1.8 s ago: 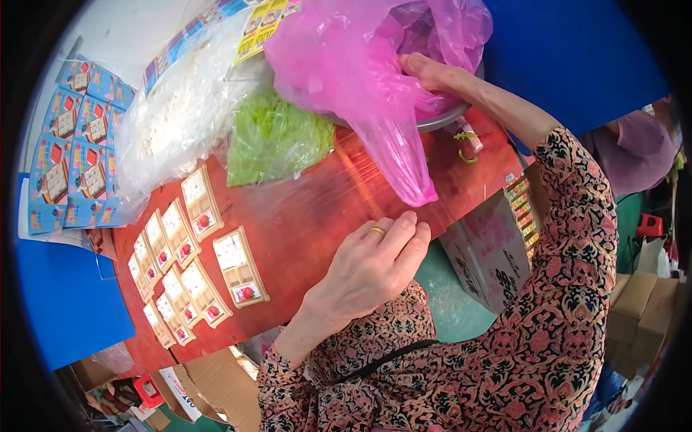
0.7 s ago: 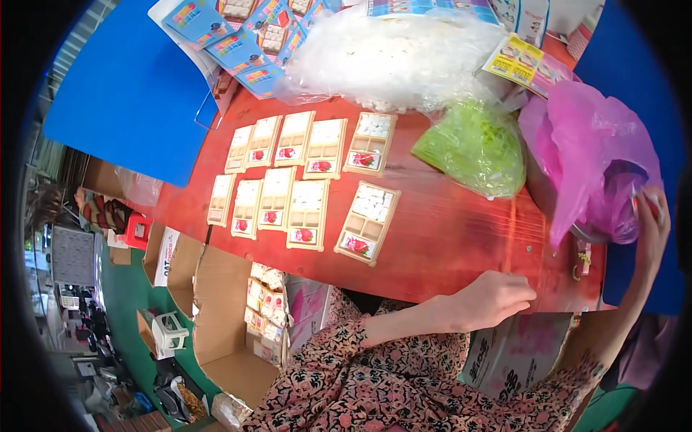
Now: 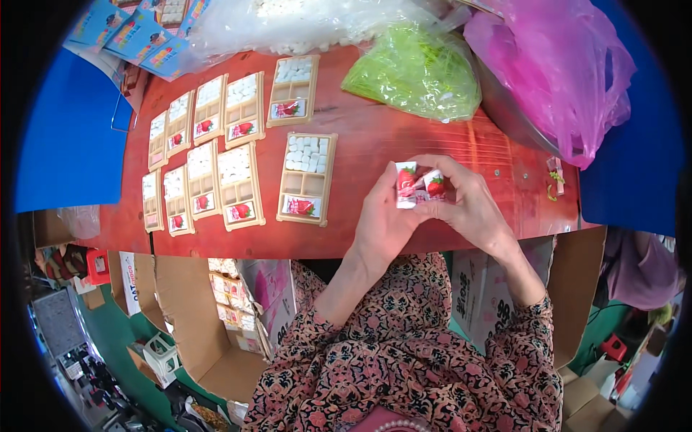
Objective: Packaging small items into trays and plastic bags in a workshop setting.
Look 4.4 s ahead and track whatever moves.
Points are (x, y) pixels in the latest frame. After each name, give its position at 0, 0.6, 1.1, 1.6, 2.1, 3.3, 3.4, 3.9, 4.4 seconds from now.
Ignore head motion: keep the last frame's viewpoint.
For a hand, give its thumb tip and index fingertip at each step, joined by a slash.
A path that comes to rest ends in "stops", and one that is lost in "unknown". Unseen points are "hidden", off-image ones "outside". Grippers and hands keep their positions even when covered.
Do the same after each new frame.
bunch of strawberry sachets: (418, 185) (387, 182) (366, 196) (356, 210) (325, 221) (206, 263) (204, 264) (202, 251) (212, 260)
strawberry sachet: hidden (409, 190) (395, 179) (373, 166) (327, 194) (161, 155) (161, 158) (151, 162) (151, 162)
left hand: (389, 164)/(425, 162) (378, 166)/(403, 156) (363, 183)/(377, 173) (361, 190)/(366, 181) (328, 200)/(331, 195) (198, 261)/(194, 247) (199, 262)/(193, 247) (197, 252)/(192, 234) (195, 253)/(202, 239)
right hand: (423, 204)/(419, 168) (419, 184)/(415, 161) (406, 167)/(416, 167) (396, 151)/(399, 152) (353, 173)/(358, 176) (161, 149)/(166, 144) (164, 148)/(167, 142) (177, 232)/(182, 230) (191, 238)/(193, 235)

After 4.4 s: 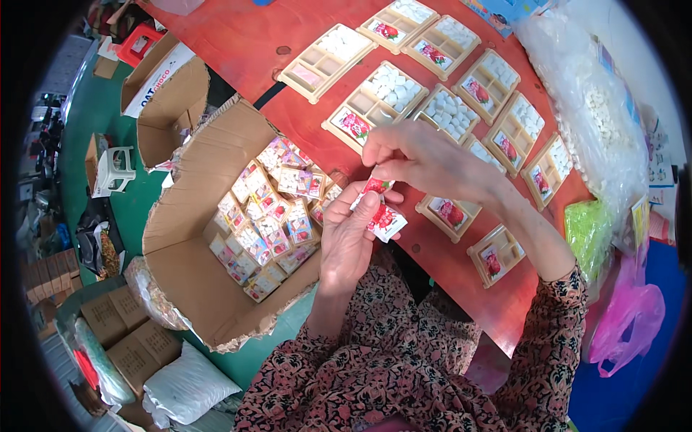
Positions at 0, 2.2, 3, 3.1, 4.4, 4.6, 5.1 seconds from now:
bunch of strawberry sachets: (385, 221) (346, 225) hidden hidden (612, 386) (615, 378) (624, 355)
strawberry sachet: (374, 189) (300, 73) stops
left hand: (371, 193)/(386, 183) (334, 203)/(344, 195) (310, 216)/(318, 191) (332, 221)/(343, 189) (479, 240)/(489, 239) (477, 245)/(485, 244) (466, 246)/(475, 242)
right hand: (383, 172)/(388, 172) (315, 71)/(307, 67) (294, 203)/(294, 189) (319, 239)/(321, 217) (611, 393)/(618, 383) (615, 388)/(621, 377) (621, 364)/(625, 358)

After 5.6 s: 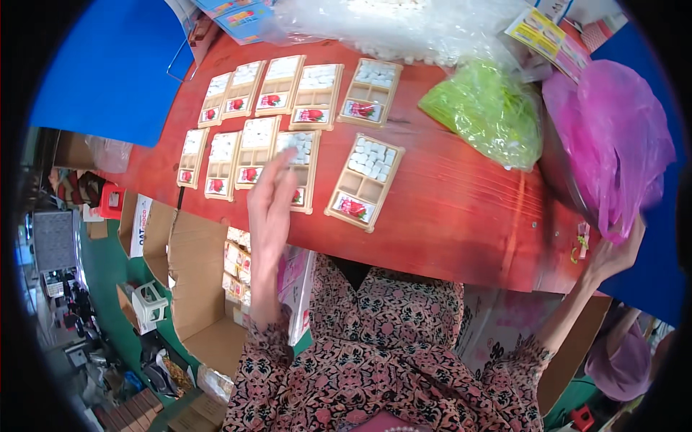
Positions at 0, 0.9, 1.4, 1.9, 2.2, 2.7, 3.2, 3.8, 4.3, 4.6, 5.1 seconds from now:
thin stack of clear plastic lids: hidden hidden hidden (458, 43) (422, 140) (443, 197) (439, 200) (402, 205) (432, 209) (436, 207) (419, 207)
clear plastic lid: hidden hidden hidden hidden hidden hidden hidden (461, 192) (479, 201) stops
left hand: (291, 172)/(290, 153) (350, 133)/(335, 92) (418, 138)/(419, 99) (413, 112)/(425, 106) (425, 141)/(438, 132) (437, 199)/(451, 188) (436, 206)/(451, 187) (405, 209)/(406, 173) (409, 218)/(439, 197) (412, 221)/(440, 199) (417, 212)/(429, 188)
right hand: (622, 214)/(630, 200) (498, 181)/(496, 164) (503, 59)/(503, 54) (495, 110)/(486, 98) (442, 205)/(437, 188) (434, 219)/(431, 217) (437, 215)/(433, 224) (455, 239)/(465, 230) (417, 241)/(410, 243) (418, 240)/(413, 245) (525, 274)/(531, 276)

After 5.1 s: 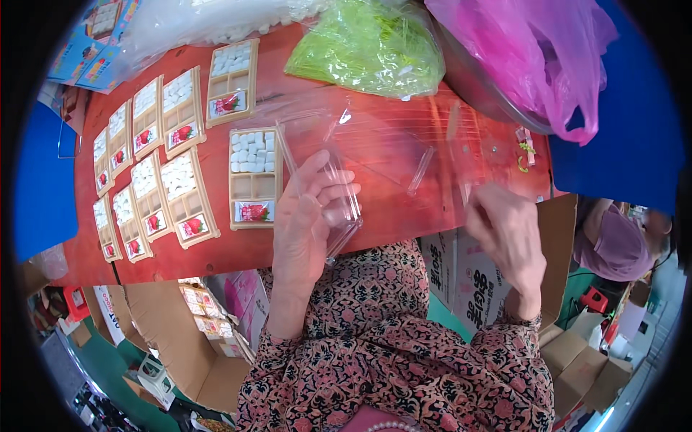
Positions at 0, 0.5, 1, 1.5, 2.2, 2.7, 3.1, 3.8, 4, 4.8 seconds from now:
thin stack of clear plastic lids: (319, 184) (381, 181) (361, 188) (308, 197) (249, 215) (251, 211) (260, 215) (325, 194) (316, 192) (361, 154)
clear plastic lid: (467, 151) (475, 164) stops
clear plastic lid: hidden hidden hidden (356, 182) (316, 140) (297, 127) (309, 126) stops
left hand: (313, 192)/(326, 156) (358, 207)/(381, 170) (320, 199)/(369, 170) (299, 198)/(306, 168) (238, 219)/(256, 182) (241, 219)/(258, 183) (227, 220)/(267, 177) (281, 207)/(343, 171) (269, 205)/(340, 161) (344, 208)/(362, 183)
right hand: (473, 209)/(481, 210) (368, 244)/(367, 226) (351, 234)/(349, 234) (388, 231)/(392, 236) (318, 187)/(329, 189) (308, 165)/(319, 164) (305, 164)/(315, 164) (327, 266)/(334, 239) (330, 269)/(332, 251) (430, 86)/(426, 71)

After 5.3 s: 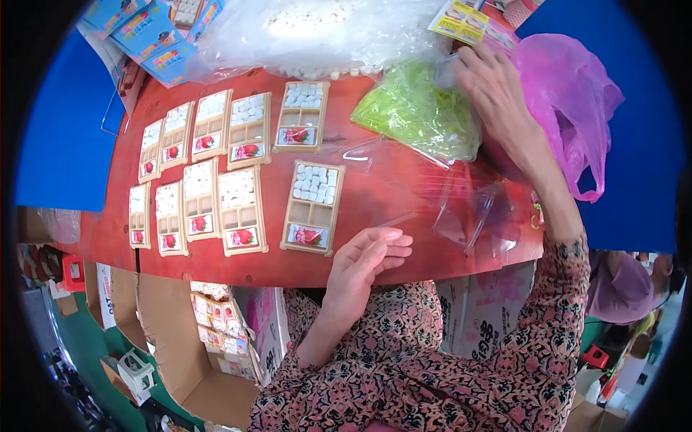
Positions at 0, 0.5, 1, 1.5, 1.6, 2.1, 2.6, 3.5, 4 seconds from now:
thick stack of clear plastic lids: (452, 71) (357, 209) (352, 229) (321, 226) (309, 225) (290, 241) (252, 254) (178, 284) (150, 263)
left hand: (381, 242)/(398, 233) (307, 211)/(392, 186) (301, 232)/(374, 213) (279, 240)/(337, 210) (277, 242)/(321, 210) (264, 258)/(302, 230) (262, 274)/(270, 237) (168, 302)/(188, 266) (155, 275)/(168, 255)
right hand: (473, 85)/(462, 69) (416, 270)/(407, 251) (386, 290)/(369, 283) (363, 278)/(359, 270) (359, 274)/(352, 268) (326, 306)/(318, 295) (290, 308)/(295, 304) (153, 115)/(149, 116) (141, 272)/(158, 271)

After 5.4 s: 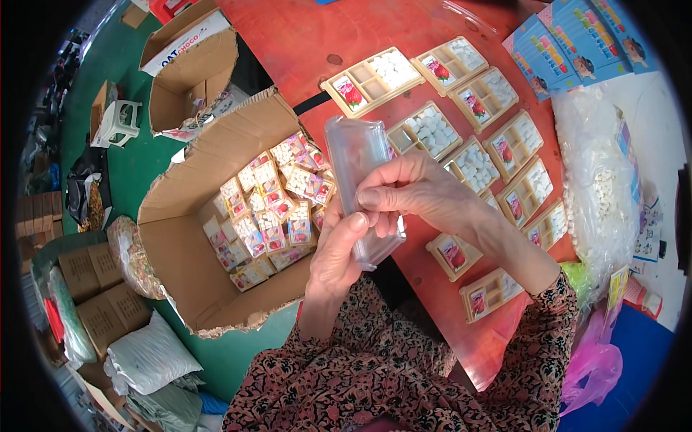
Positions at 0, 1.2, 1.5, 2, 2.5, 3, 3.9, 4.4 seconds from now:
thick stack of clear plastic lids: (364, 189) (347, 182) (346, 185) (313, 166) (329, 176) (302, 172) (302, 166) (307, 165)
clear plastic lid: hidden hidden hidden hidden hidden (300, 116) (313, 38) (313, 38)
left hand: (359, 215)/(376, 194) (342, 209)/(357, 173) (336, 214)/(354, 173) (306, 190)/(333, 158) (309, 205)/(340, 176) (287, 189)/(317, 161) (277, 199)/(317, 182) (292, 196)/(326, 174)
right hand: (362, 198)/(356, 208) (337, 194)/(341, 197) (341, 192)/(342, 200) (322, 146)/(335, 154) (314, 176)/(314, 183) (331, 130)/(340, 133) (302, 212)/(312, 216) (319, 206)/(329, 204)

